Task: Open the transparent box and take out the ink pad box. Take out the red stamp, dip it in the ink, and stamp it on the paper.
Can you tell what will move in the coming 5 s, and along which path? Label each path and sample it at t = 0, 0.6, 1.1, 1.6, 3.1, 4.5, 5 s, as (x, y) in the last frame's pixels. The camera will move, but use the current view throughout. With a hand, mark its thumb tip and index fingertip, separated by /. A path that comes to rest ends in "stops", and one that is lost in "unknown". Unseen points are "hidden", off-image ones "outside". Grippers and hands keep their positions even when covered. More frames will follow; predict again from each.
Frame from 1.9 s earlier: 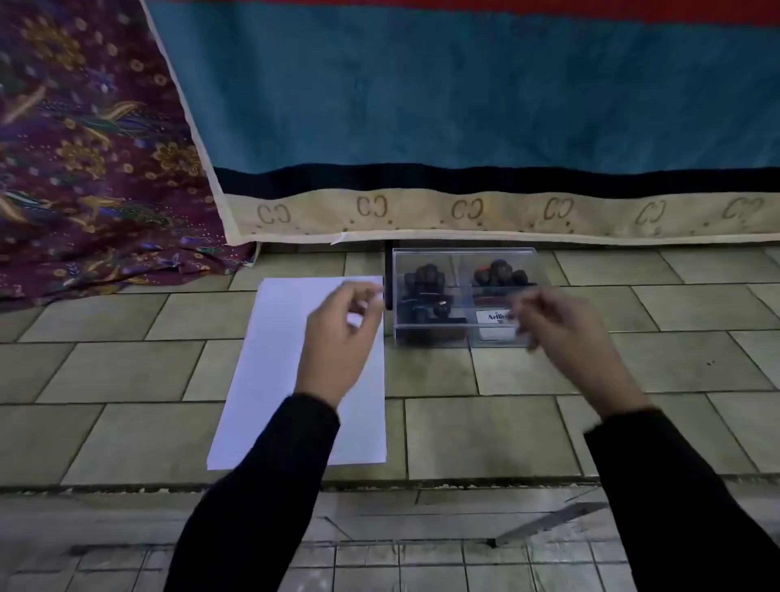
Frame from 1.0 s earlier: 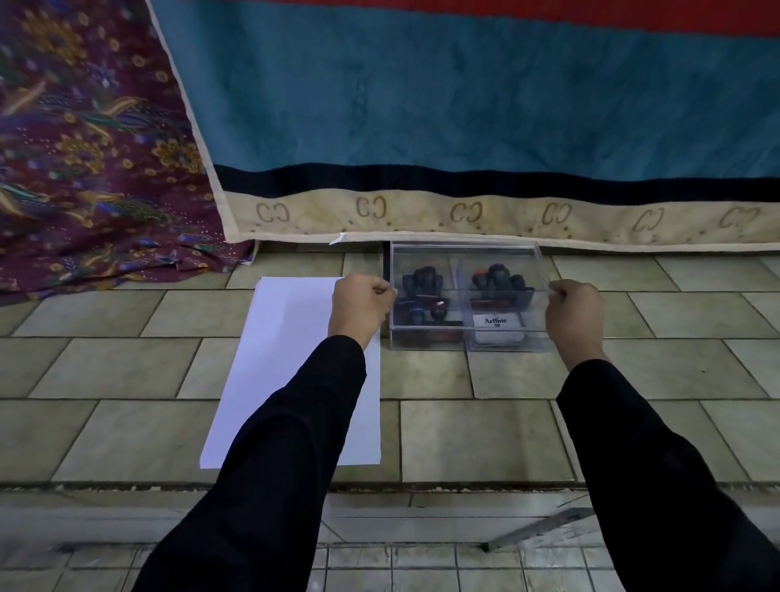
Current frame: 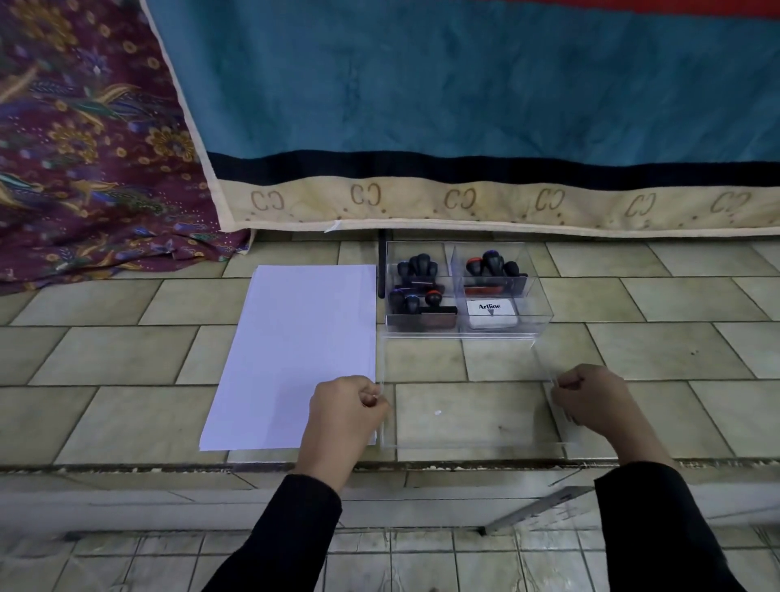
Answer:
Artline ink pad box: (491, 311) (491, 311) (483, 311) (489, 305) (413, 370) stops
left hand: (378, 400)/(384, 402) (377, 395)/(380, 394) (361, 379)/(358, 372) (360, 378)/(359, 370) (408, 388)/(392, 346) (415, 404)/(389, 330) (400, 374)/(386, 333)
right hand: (557, 393)/(565, 402) (555, 380)/(562, 378) (479, 301)/(486, 296) (483, 308)/(493, 308) (415, 385)/(407, 347) (447, 296)/(433, 293) (434, 291)/(434, 284)

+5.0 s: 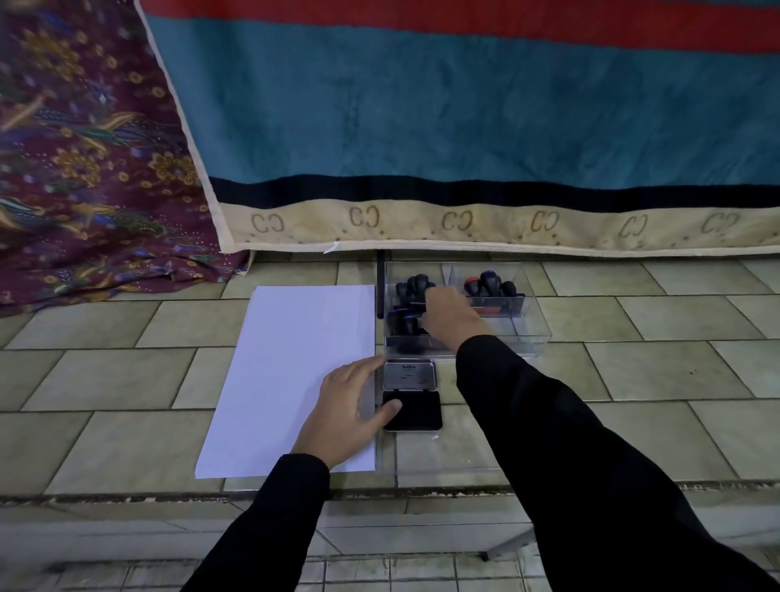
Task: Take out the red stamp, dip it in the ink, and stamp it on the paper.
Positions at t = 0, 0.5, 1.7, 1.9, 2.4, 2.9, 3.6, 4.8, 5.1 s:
red-topped stamp: (429, 325) (432, 312) (410, 402) (409, 399) (342, 397) (217, 440) (213, 451) (409, 393) (412, 394)
left hand: (400, 397)/(385, 355) (393, 389)/(387, 353) (216, 387)/(225, 377) (216, 389)/(228, 377) (209, 389)/(229, 373) (188, 401)/(224, 371) (192, 402)/(228, 371) (224, 386)/(229, 372) (225, 386)/(229, 371)
right hand: (433, 312)/(432, 305) (427, 304)/(433, 277) (400, 402)/(399, 377) (400, 400)/(398, 376) (329, 402)/(334, 372) (209, 434)/(221, 418) (204, 446)/(213, 428) (402, 391)/(400, 374) (403, 392)/(402, 374)

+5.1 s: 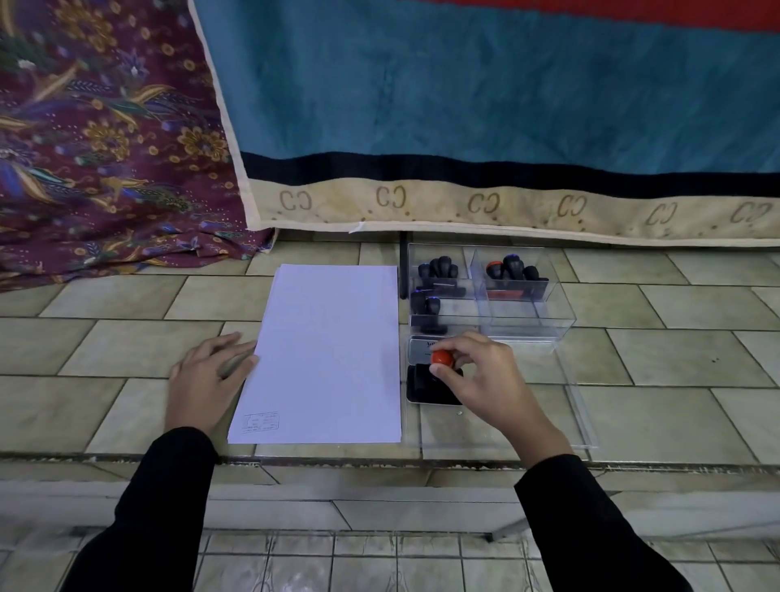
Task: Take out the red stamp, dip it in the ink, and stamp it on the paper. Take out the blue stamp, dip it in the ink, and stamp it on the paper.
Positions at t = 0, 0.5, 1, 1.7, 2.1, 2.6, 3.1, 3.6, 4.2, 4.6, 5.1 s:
red-topped stamp: (439, 370) (439, 377) (412, 361) (249, 386) (247, 391) (249, 393) (396, 261) (508, 295) (498, 303) (501, 313) (501, 313)
blue-topped stamp: (433, 312) (433, 312) (433, 312) (433, 312) (433, 312) (433, 312) (433, 312) (433, 312) (433, 312) (432, 313) (444, 284)
left hand: (252, 358)/(256, 344) (250, 356)/(257, 346) (248, 355)/(257, 344) (242, 357)/(255, 344) (244, 358)/(257, 343) (245, 359)/(256, 343) (247, 353)/(256, 344) (246, 355)/(256, 345) (248, 354)/(255, 344) (233, 349)/(239, 334) (264, 340)/(269, 323)
right hand: (430, 367)/(429, 350) (430, 379)/(428, 360) (401, 364)/(405, 342) (239, 383)/(244, 367) (243, 390)/(246, 376) (247, 395)/(247, 380) (418, 251)/(428, 234) (504, 285)/(507, 278) (505, 285)/(501, 291) (431, 296)/(431, 297) (440, 283)/(442, 265)

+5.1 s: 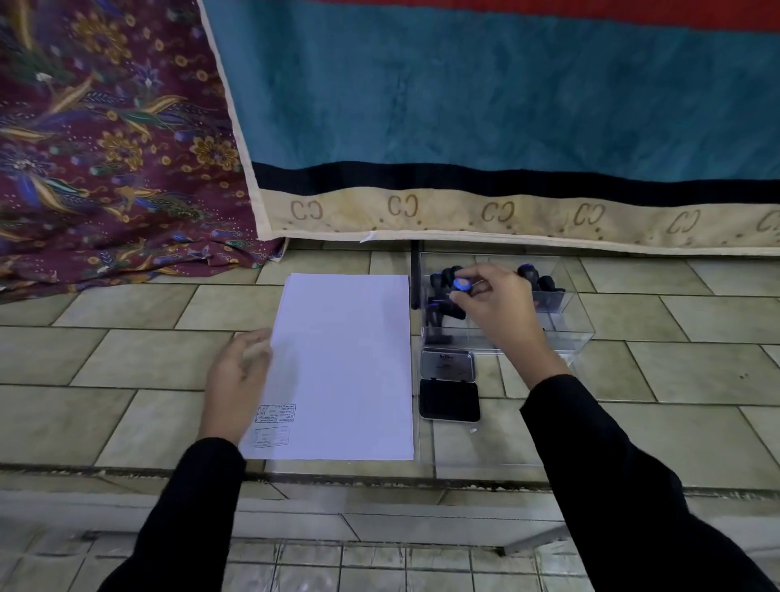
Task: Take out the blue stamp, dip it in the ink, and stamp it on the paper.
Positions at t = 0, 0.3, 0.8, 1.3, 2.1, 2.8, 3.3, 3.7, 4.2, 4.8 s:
blue-topped stamp: (458, 297) (449, 363) (452, 390) (387, 354) (262, 391) (447, 378) (447, 394) (447, 393) (313, 366) (270, 379)
left hand: (274, 352)/(280, 334) (418, 414)/(409, 367) (443, 423)/(428, 377) (292, 355)/(294, 337) (251, 382)/(259, 362) (405, 397)/(394, 353) (440, 419)/(427, 368) (442, 422)/(427, 361) (248, 360)/(256, 349) (251, 368)/(259, 359)
right hand: (453, 294)/(456, 276) (443, 361)/(446, 343) (446, 392)/(452, 382) (389, 353)/(387, 329) (265, 384)/(259, 371) (442, 375)/(437, 355) (442, 395)/(435, 372) (440, 394)/(435, 371) (310, 363)/(307, 342) (272, 373)/(272, 364)

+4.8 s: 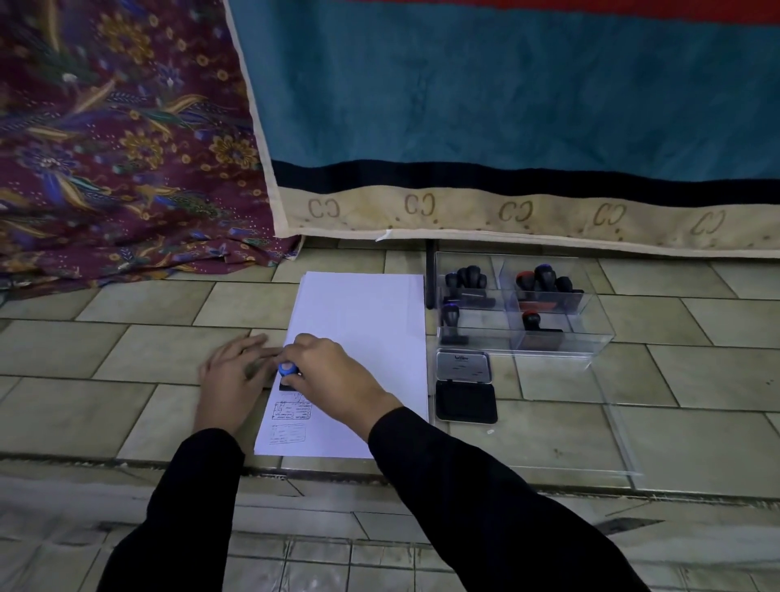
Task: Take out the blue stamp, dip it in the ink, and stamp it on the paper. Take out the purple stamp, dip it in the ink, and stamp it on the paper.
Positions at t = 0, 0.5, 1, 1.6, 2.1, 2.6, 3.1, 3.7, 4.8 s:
blue-topped stamp: (289, 376) (285, 376) (316, 324) (590, 303) (568, 321) stops
purple-topped stamp: (452, 322) (452, 322) (452, 322) (452, 322) (452, 322) (456, 314) (465, 296) (475, 383) (470, 376)
left hand: (267, 365)/(276, 356) (265, 369)/(274, 356) (279, 361)/(281, 353) (327, 341)/(329, 329) (439, 408)/(422, 362) (461, 423)/(439, 359) (458, 421)/(440, 371) (457, 423)/(440, 370) (448, 396)/(435, 346)
right hand: (290, 370)/(289, 361) (294, 368)/(288, 366) (319, 325)/(313, 309) (595, 299)/(597, 281) (572, 316)/(569, 312) (449, 303)/(447, 307) (454, 288)/(458, 268) (451, 388)/(464, 363) (458, 378)/(460, 359)

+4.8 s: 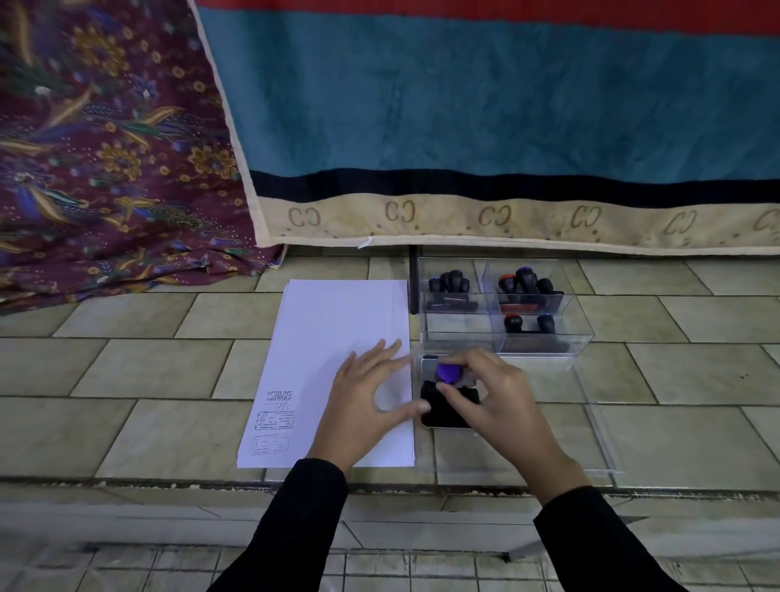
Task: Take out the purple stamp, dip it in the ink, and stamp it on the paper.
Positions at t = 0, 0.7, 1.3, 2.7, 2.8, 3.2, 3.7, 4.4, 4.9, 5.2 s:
purple-topped stamp: (447, 382) (268, 369) (326, 335) (455, 389) (455, 388) (295, 358) (267, 361) (270, 363) (503, 275) (551, 307)
left hand: (430, 402)/(418, 352) (257, 367)/(263, 344) (251, 338)/(253, 327) (446, 419)/(431, 367) (397, 363)/(389, 331) (253, 362)/(267, 348) (250, 369)/(260, 352) (251, 370)/(262, 352) (244, 355)/(255, 333) (309, 339)/(317, 320)
right hand: (440, 384)/(441, 365) (270, 368)/(269, 353) (329, 333)/(328, 314) (449, 394)/(446, 367) (449, 393)/(445, 363) (299, 356)/(292, 331) (273, 358)/(265, 346) (279, 360)/(272, 357) (505, 274)/(517, 255) (555, 301)/(559, 290)

